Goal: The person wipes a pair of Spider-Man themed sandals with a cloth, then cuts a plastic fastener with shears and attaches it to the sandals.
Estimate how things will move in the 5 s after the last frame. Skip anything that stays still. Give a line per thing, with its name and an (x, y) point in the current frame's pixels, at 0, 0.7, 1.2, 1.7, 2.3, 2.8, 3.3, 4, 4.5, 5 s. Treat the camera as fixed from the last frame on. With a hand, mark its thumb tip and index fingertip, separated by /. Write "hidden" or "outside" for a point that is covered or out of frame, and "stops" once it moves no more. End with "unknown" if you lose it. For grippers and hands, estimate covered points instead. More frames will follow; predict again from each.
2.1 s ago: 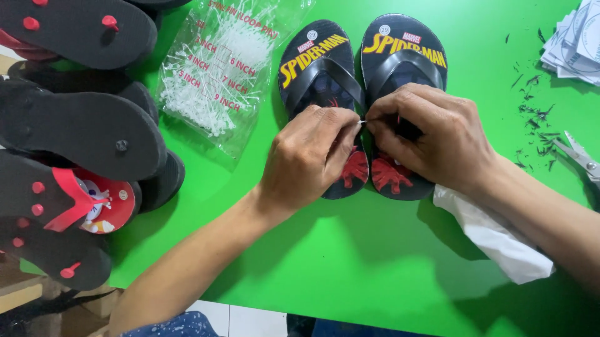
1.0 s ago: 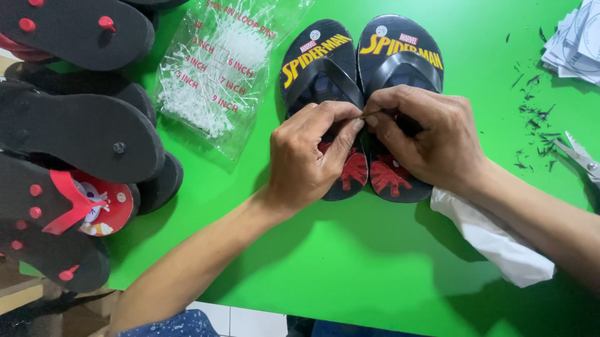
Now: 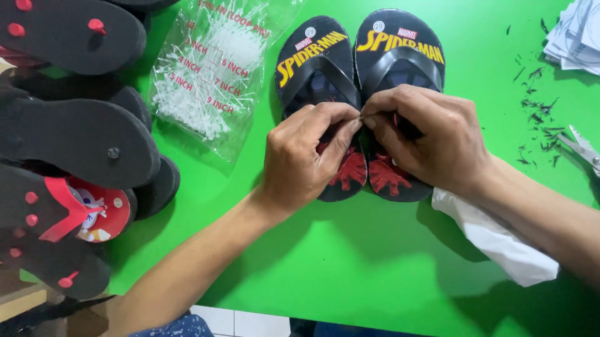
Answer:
thin white plastic loop fastener: (361, 118) (360, 121) (360, 123) (361, 122) (364, 120) (369, 121) (402, 139) stops
white wiping cloth: (496, 241) (496, 241) (496, 241) (496, 241) (496, 241) (496, 241) (496, 241) (496, 241) (494, 205) (500, 238)
left hand: (357, 120)/(356, 116) (353, 124)/(355, 121) (355, 125)/(355, 123) (357, 125)/(357, 121) (358, 124)/(354, 120) (360, 123)/(354, 119) (354, 115)/(344, 94) (354, 113)/(345, 63) (350, 109)/(345, 60) (369, 123)/(361, 78)
right hand: (374, 112)/(369, 111) (383, 118)/(374, 117) (379, 118)/(369, 117) (378, 117)/(368, 116) (378, 118)/(374, 110) (380, 118)/(375, 108) (571, 98)/(573, 65) outside (476, 246)/(468, 195) (474, 286)/(472, 231)

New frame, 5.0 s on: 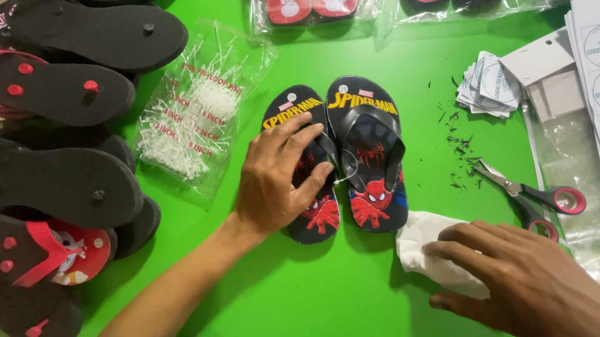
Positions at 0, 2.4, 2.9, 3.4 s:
white wiping cloth: (444, 253) (464, 264) stops
left hand: (327, 162)/(318, 126) (340, 163)/(328, 120) (348, 164)/(334, 122) (319, 159)/(306, 119)

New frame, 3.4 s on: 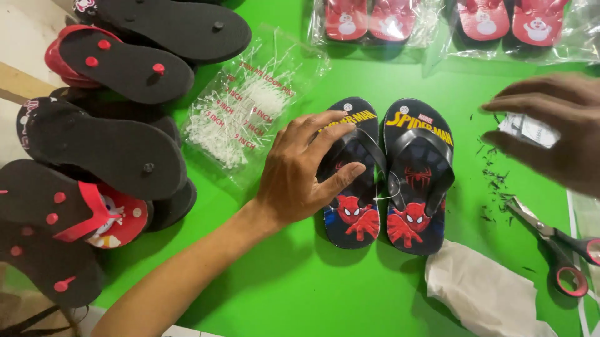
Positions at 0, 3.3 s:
right hand: (468, 156)/(463, 126) outside

